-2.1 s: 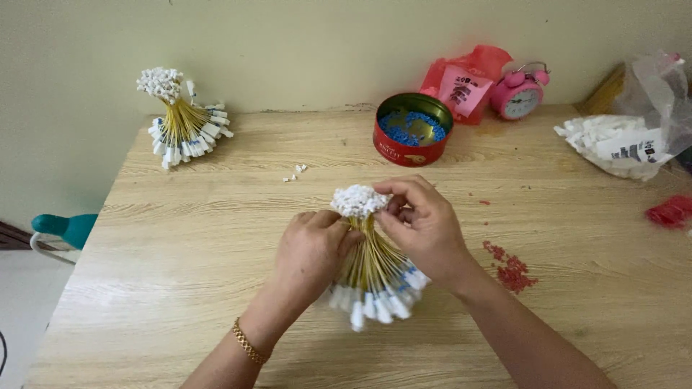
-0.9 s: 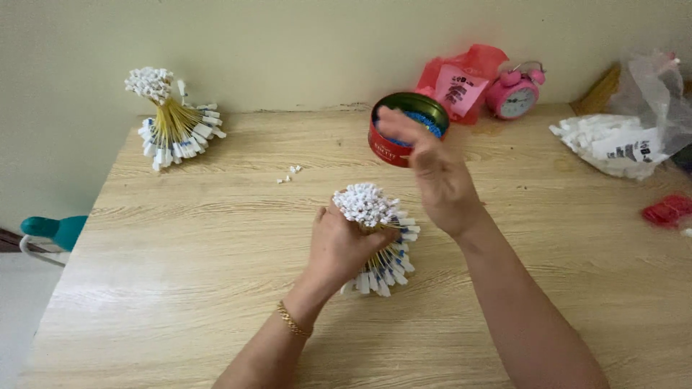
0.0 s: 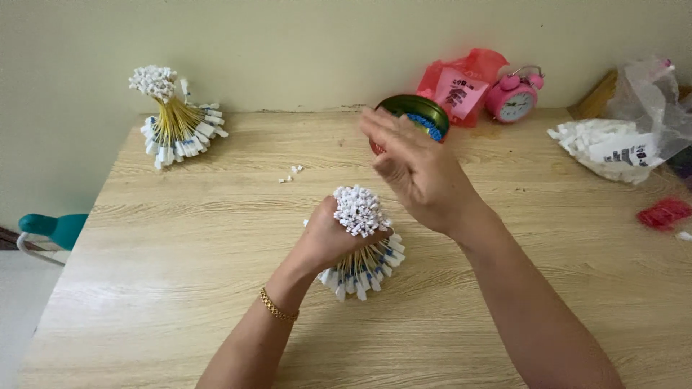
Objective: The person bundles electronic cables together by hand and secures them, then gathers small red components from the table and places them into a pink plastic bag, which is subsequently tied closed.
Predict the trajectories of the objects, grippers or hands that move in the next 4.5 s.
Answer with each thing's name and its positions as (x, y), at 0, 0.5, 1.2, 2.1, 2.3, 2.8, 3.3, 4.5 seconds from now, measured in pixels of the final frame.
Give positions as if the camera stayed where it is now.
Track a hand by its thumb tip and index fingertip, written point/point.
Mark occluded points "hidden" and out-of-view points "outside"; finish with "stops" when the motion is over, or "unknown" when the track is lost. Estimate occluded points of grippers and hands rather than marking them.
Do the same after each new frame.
bundle of yellow cables with white connectors: (361, 242) (306, 209) (203, 139) (218, 144) stops
few tiny white connectors: (292, 173) (292, 173) (292, 173) hidden hidden hidden (348, 209) (334, 164)
filled pink plastic bag with white label: (460, 89) (460, 89) (460, 89) (460, 89) (460, 89) (460, 89) (460, 89) (425, 178)
left hand: (389, 233)/(375, 215) (287, 164)/(295, 155) (210, 117)/(185, 109) (293, 196)/(277, 179) (313, 197)/(302, 182) (340, 197)/(362, 194) (341, 182)/(362, 178) (329, 132)/(347, 129)
right hand: (372, 166)/(356, 132) (436, 145)/(405, 137) (366, 208)/(361, 202) (309, 211)/(310, 206) (345, 232)/(348, 224) (360, 207)/(349, 200) (377, 170)/(368, 162) (420, 140)/(424, 128)

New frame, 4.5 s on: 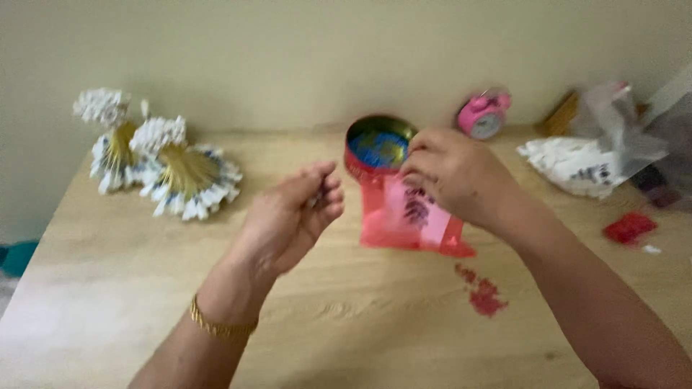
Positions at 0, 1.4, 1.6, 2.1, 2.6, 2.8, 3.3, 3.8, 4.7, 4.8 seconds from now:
filled pink plastic bag with white label: (411, 216) (352, 290) (355, 257) (248, 109) (302, 132) (295, 129) stops
pink plastic bag with blue lettering: (629, 228) (629, 228) (629, 228) (629, 228) (629, 228) (651, 230) (508, 214) (363, 233) (356, 232) (353, 233)
yellow rubber band: hidden hidden hidden hidden (653, 232) (605, 232) (485, 231) (362, 231) (351, 235) (350, 235)
left hand: (313, 171)/(332, 168) (327, 228)/(339, 209) (323, 265)/(304, 211) (243, 121)/(245, 117) (296, 180)/(290, 154) (285, 237)/(276, 206) (374, 288)/(369, 246) (353, 247)/(356, 215) (343, 246)/(363, 233) (351, 249)/(359, 235)
right hand: (406, 180)/(410, 168) (350, 273)/(349, 265) (354, 248)/(357, 234) (578, 236)/(597, 214) (658, 246)/(684, 241) (631, 228)/(687, 230) (497, 232)/(515, 209) (390, 255)/(390, 228) (361, 251)/(366, 247) (360, 253)/(366, 248)

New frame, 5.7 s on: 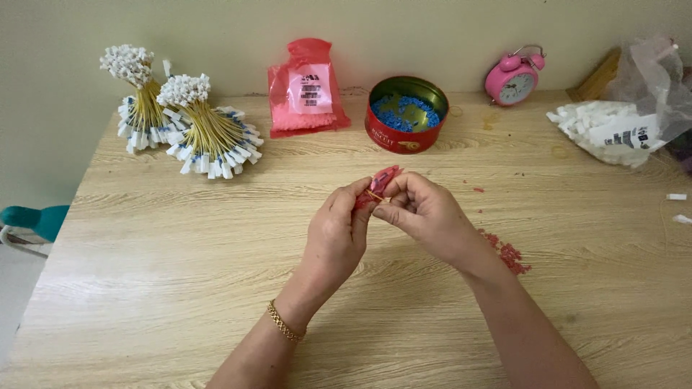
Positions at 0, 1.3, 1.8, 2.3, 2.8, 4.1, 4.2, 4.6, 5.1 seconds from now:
pink plastic bag with blue lettering: (376, 188) (379, 198) (365, 199) (375, 187) (371, 186) (389, 190) (389, 195) (390, 186) (381, 190)
left hand: (371, 201)/(368, 179) (365, 209)/(370, 192) (355, 209)/(358, 194) (370, 206)/(364, 179) (371, 208)/(359, 176) (329, 190)/(355, 195) (342, 190)/(356, 188) (326, 186)/(339, 183) (327, 182)/(351, 186)
right hand: (376, 207)/(383, 205) (432, 168)/(427, 181) (536, 172)/(536, 178) (491, 141)/(504, 131) (431, 160)/(453, 146) (432, 163)/(422, 163) (421, 171)/(412, 170) (449, 160)/(442, 158) (448, 186)/(453, 197)

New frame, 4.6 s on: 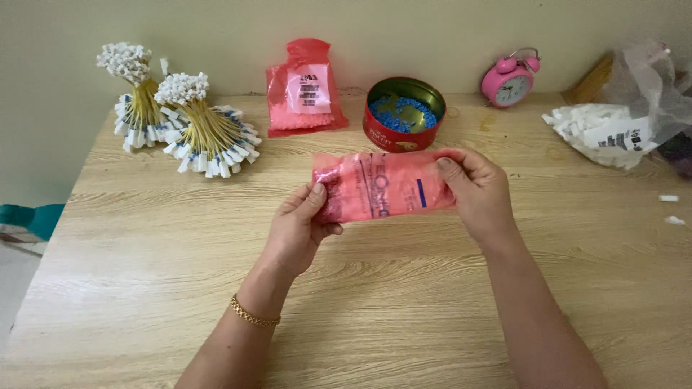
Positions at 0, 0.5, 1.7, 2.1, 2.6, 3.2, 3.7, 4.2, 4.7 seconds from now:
pink plastic bag with blue lettering: (382, 186) (374, 189) (367, 218) (367, 197) (348, 202) (339, 199) (313, 211) stops
pile of small red components: (513, 255) (513, 255) (513, 255) (513, 255) (513, 255) (513, 255) (518, 253) (499, 237) (481, 220)
left hand: (318, 186)/(331, 183) (319, 182)/(344, 187) (355, 178)/(319, 150) (345, 210)/(346, 184) (312, 207)/(311, 183) (309, 197)/(305, 183) (418, 249)/(413, 212) (432, 238)/(433, 230) (408, 205)/(409, 197)
right hand: (441, 161)/(434, 159) (439, 187)/(444, 197) (400, 201)/(390, 206) (410, 198)/(405, 200) (398, 214)/(400, 216) (450, 235)/(464, 205) (480, 261)/(524, 225) (445, 196)/(444, 191) (461, 237)/(482, 200)

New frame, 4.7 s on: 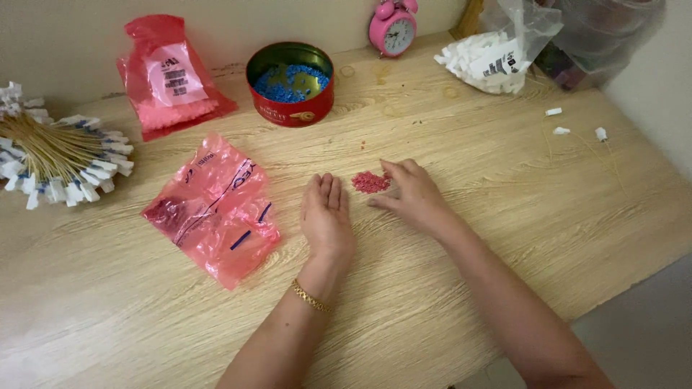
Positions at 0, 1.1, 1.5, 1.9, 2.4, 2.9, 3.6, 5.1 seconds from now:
pile of small red components: (370, 183) (309, 195) (277, 188) (277, 188) (287, 191) (289, 193) (275, 187) (281, 187)
left hand: (311, 183)/(317, 174) (315, 173)/(336, 156) (281, 167)/(298, 150) (284, 165)/(303, 150) (299, 166)/(318, 153) (304, 167)/(324, 155) (288, 166)/(305, 150) (301, 165)/(319, 151)
right hand: (369, 203)/(383, 162) (366, 146)/(361, 141) (327, 171)/(341, 150) (359, 192)/(358, 191) (389, 204)/(354, 187) (364, 179)/(357, 174) (348, 172)/(347, 164) (376, 216)/(367, 207)

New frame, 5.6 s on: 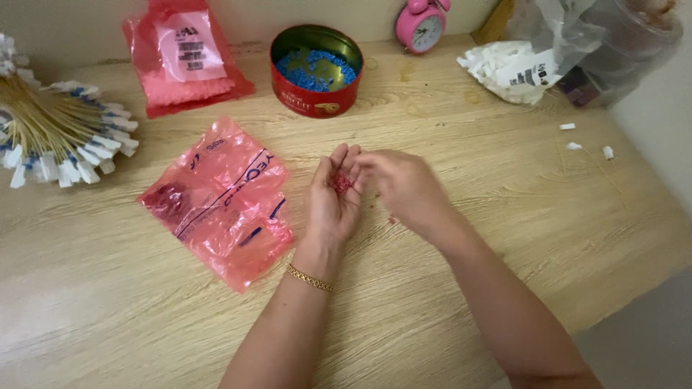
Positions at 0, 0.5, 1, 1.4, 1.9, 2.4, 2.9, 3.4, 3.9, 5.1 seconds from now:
pile of small red components: (342, 184) (322, 173) (305, 171) (318, 177) (332, 178) (343, 183) (333, 181) (333, 178) (332, 176) (338, 180)
left hand: (321, 158)/(345, 145) (302, 147)/(325, 133) (281, 147)/(300, 133) (300, 149)/(320, 137) (314, 152)/(335, 140) (322, 156)/(347, 144) (313, 153)/(336, 142) (314, 152)/(337, 140) (312, 151)/(335, 139) (321, 151)/(347, 141)
right hand: (370, 179)/(353, 164) (384, 224)/(412, 181) (346, 196)/(341, 182) (389, 204)/(382, 181) (382, 224)/(370, 210) (358, 175)/(348, 171) (376, 209)/(379, 186) (381, 224)/(364, 202) (404, 221)/(396, 209) (341, 171)/(332, 164)

